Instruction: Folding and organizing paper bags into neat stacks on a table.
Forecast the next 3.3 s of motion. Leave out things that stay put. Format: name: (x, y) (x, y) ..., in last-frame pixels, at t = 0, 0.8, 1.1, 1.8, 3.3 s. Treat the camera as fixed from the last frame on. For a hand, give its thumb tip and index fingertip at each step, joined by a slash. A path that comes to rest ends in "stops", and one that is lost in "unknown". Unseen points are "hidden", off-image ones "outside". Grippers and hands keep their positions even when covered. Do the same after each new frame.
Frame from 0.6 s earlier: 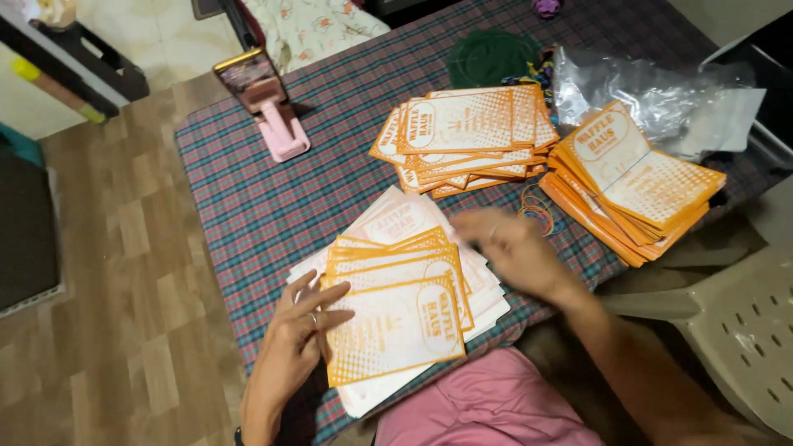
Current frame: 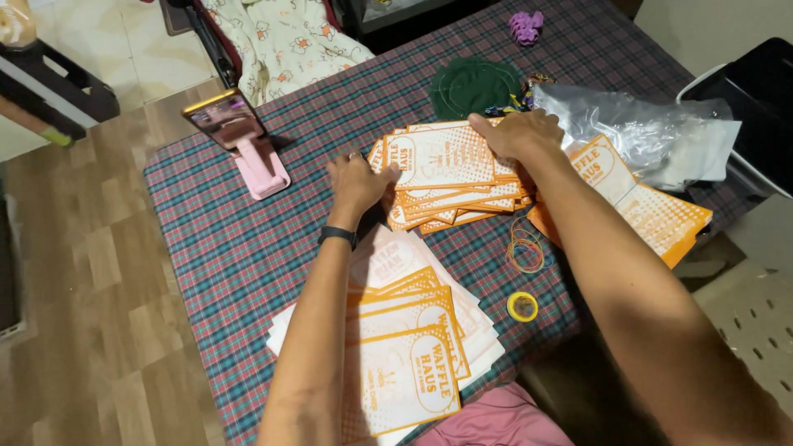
stack of orange and white paper bags: (451, 167) (431, 179) (438, 176) (426, 135) (248, 212)
left hand: (396, 168)/(355, 150) (402, 179)/(368, 178) (408, 189)/(374, 179) (471, 211)/(411, 134) (249, 238)/(222, 227)
right hand: (469, 114)/(507, 146) (448, 137)/(498, 152) (441, 140)/(481, 153) (429, 131)/(465, 97) (282, 260)/(263, 219)

